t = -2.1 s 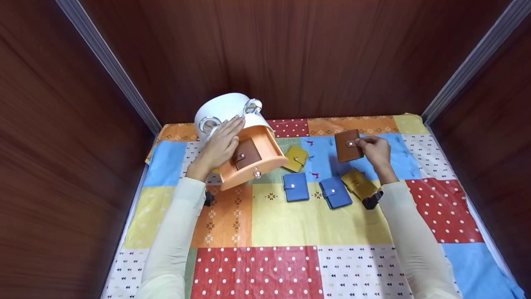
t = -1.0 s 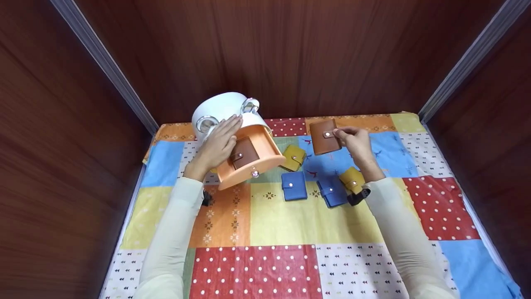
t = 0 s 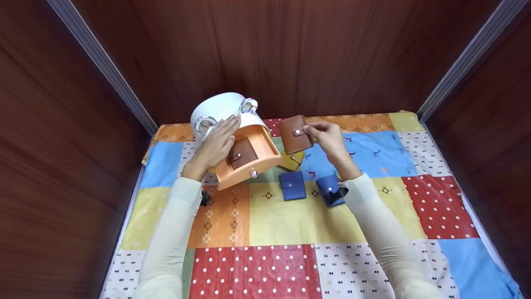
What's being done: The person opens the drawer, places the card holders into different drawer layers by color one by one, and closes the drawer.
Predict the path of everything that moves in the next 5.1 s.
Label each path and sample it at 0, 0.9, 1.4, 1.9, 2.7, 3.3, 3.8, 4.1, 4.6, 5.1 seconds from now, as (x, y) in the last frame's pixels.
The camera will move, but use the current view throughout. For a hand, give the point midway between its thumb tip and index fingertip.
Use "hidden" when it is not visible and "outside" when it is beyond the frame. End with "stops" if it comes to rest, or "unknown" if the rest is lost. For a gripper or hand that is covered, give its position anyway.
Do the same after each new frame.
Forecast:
brown card holder: (295, 135) (272, 134) (265, 134) (257, 139) (252, 143) (255, 146) stops
right hand: (309, 124) (286, 124) (278, 124) (270, 129) (265, 134) (267, 135) (269, 135) (272, 138) (270, 156) (260, 173)

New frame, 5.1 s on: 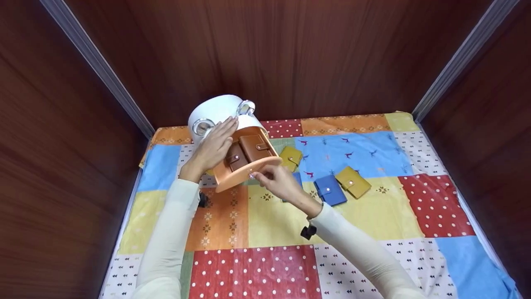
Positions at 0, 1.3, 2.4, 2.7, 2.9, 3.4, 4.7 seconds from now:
orange drawer: (245, 159) (243, 159) (238, 147) (237, 143) stops
right hand: (259, 175) (251, 173) (244, 153) (242, 150) (240, 147) (240, 146) (246, 158)

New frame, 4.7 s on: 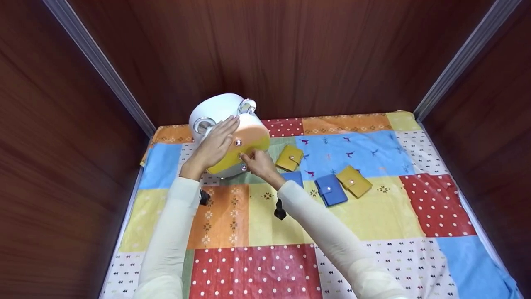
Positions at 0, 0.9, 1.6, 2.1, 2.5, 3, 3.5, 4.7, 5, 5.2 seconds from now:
yellow drawer: (237, 156) (238, 156) (238, 157) (240, 159) (242, 161) (245, 164) (247, 166) stops
right hand: (247, 156) (245, 156) (246, 160) (248, 164) (250, 169) (253, 176) (255, 182) (260, 186) (266, 186) (278, 184)

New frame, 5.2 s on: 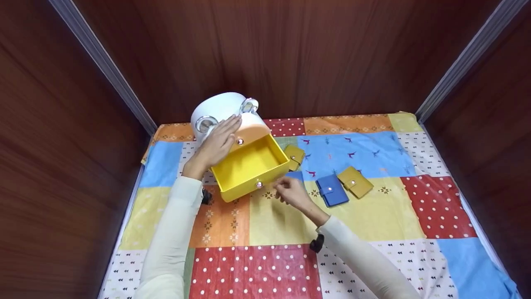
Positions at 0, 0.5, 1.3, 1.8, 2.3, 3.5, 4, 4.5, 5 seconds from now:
yellow card holder: (295, 157) (295, 157) (295, 157) (294, 155) (294, 156) (297, 155) (299, 154) (302, 152) (302, 147)
right hand: (279, 184) (302, 164) (306, 155) (300, 158) (300, 160) (308, 153) (310, 151) (314, 149) (313, 144)

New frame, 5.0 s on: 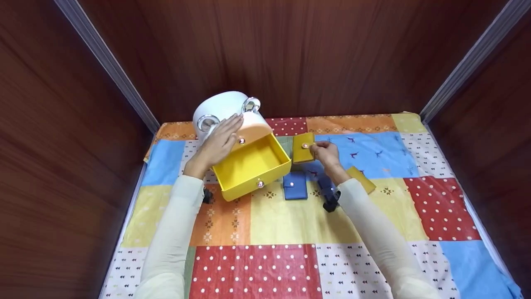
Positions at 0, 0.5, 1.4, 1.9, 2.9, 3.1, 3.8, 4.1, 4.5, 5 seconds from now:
yellow card holder: (304, 147) (300, 145) (298, 139) (292, 139) (266, 150) (261, 153) (251, 156) (247, 159) (245, 165) (246, 169)
right hand: (315, 143) (313, 140) (312, 132) (305, 133) (278, 143) (273, 145) (263, 148) (257, 152) (255, 159) (262, 159)

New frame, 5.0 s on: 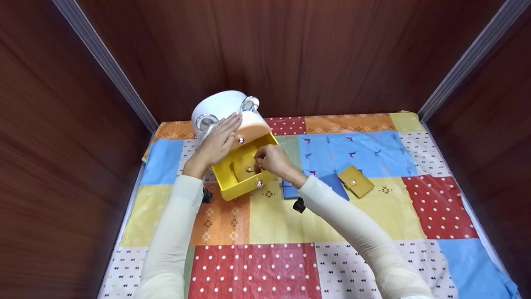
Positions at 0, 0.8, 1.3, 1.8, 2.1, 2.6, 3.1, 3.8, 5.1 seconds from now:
right hand: (261, 158) (270, 150) (288, 150) (311, 149) (323, 151) (338, 154) (347, 160) (355, 166) (361, 174)

